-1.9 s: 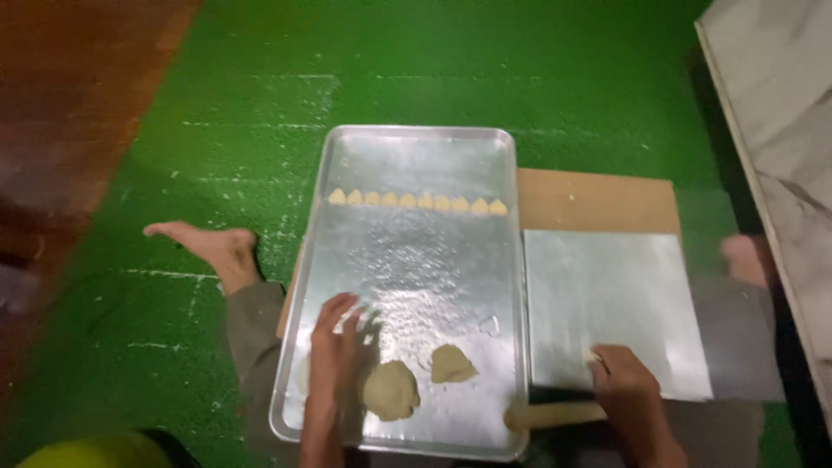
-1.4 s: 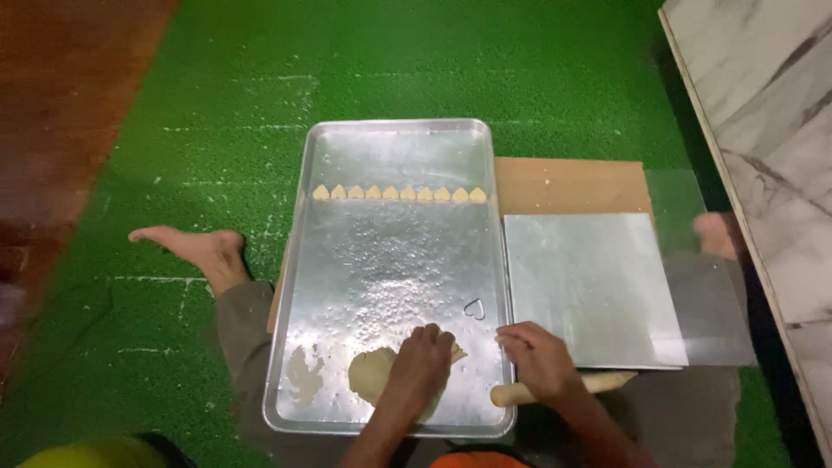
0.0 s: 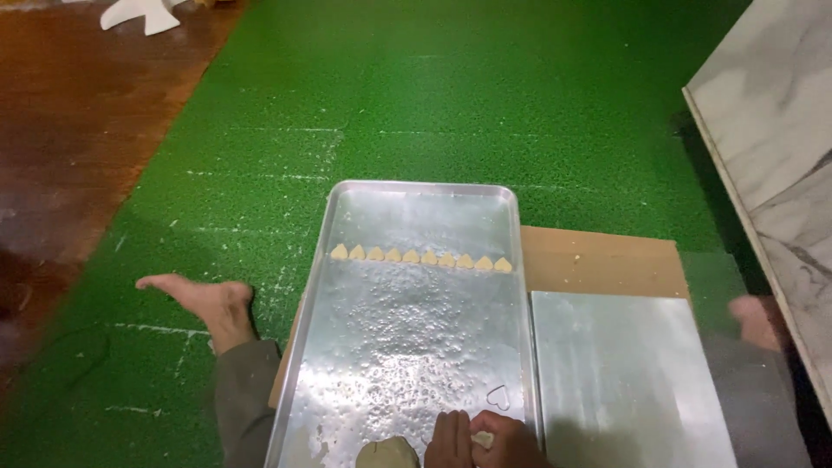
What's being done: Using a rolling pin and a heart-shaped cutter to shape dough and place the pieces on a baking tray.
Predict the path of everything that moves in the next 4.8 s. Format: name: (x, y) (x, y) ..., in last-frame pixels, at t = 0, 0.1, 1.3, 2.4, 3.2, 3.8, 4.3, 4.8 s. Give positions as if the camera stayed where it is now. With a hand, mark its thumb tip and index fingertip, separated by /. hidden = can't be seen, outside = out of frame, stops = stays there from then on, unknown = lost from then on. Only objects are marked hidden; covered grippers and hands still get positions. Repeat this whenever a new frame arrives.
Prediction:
small piece of dough: (482, 439) (485, 443) (557, 443) (572, 465) (478, 450) outside (514, 448) (537, 438)
left hand: (165, 254)/(159, 287) (152, 270)/(159, 289) outside/(410, 449) (559, 467)/(574, 455) (470, 451)/(480, 445) (474, 461)/(489, 438) (502, 449)/(505, 425) (531, 453)/(541, 424)
right hand: (476, 451)/(478, 441) (481, 455)/(478, 443) (571, 450)/(555, 439) (578, 467)/(572, 400) (482, 463)/(478, 455) outside (531, 462)/(527, 447) (543, 456)/(547, 437)

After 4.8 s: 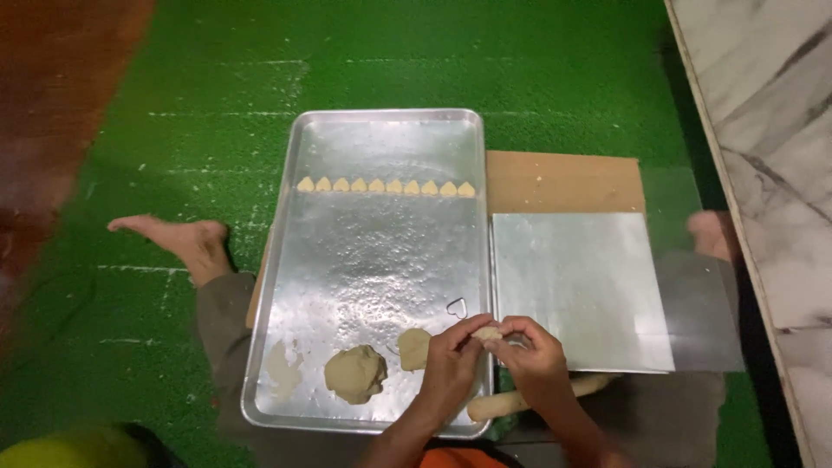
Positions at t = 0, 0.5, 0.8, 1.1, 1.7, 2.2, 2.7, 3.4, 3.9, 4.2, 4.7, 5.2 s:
small piece of dough: (487, 334) (501, 336) (510, 337) (509, 331) (521, 328) (519, 333) (524, 324) (535, 324) (527, 320) (535, 326) (527, 337) (530, 337)
left hand: (479, 344)/(490, 321) (498, 345)/(509, 330) (510, 345)/(519, 332) (497, 331)/(505, 322) (511, 328)/(514, 323) (507, 325)/(514, 325) (509, 328)/(517, 317) (530, 331)/(527, 319) (524, 328)/(525, 317) (538, 346)/(541, 322) (532, 342)/(533, 328) (525, 334)/(530, 316)
right hand: (494, 350)/(498, 334) (519, 334)/(507, 329) (512, 348)/(517, 326) (521, 341)/(511, 323) (529, 335)/(525, 321) (528, 339)/(531, 323) (524, 341)/(527, 314) (535, 342)/(535, 323) (538, 333)/(534, 314) (543, 333)/(535, 327) (539, 334)/(532, 340) (531, 346)/(542, 328)

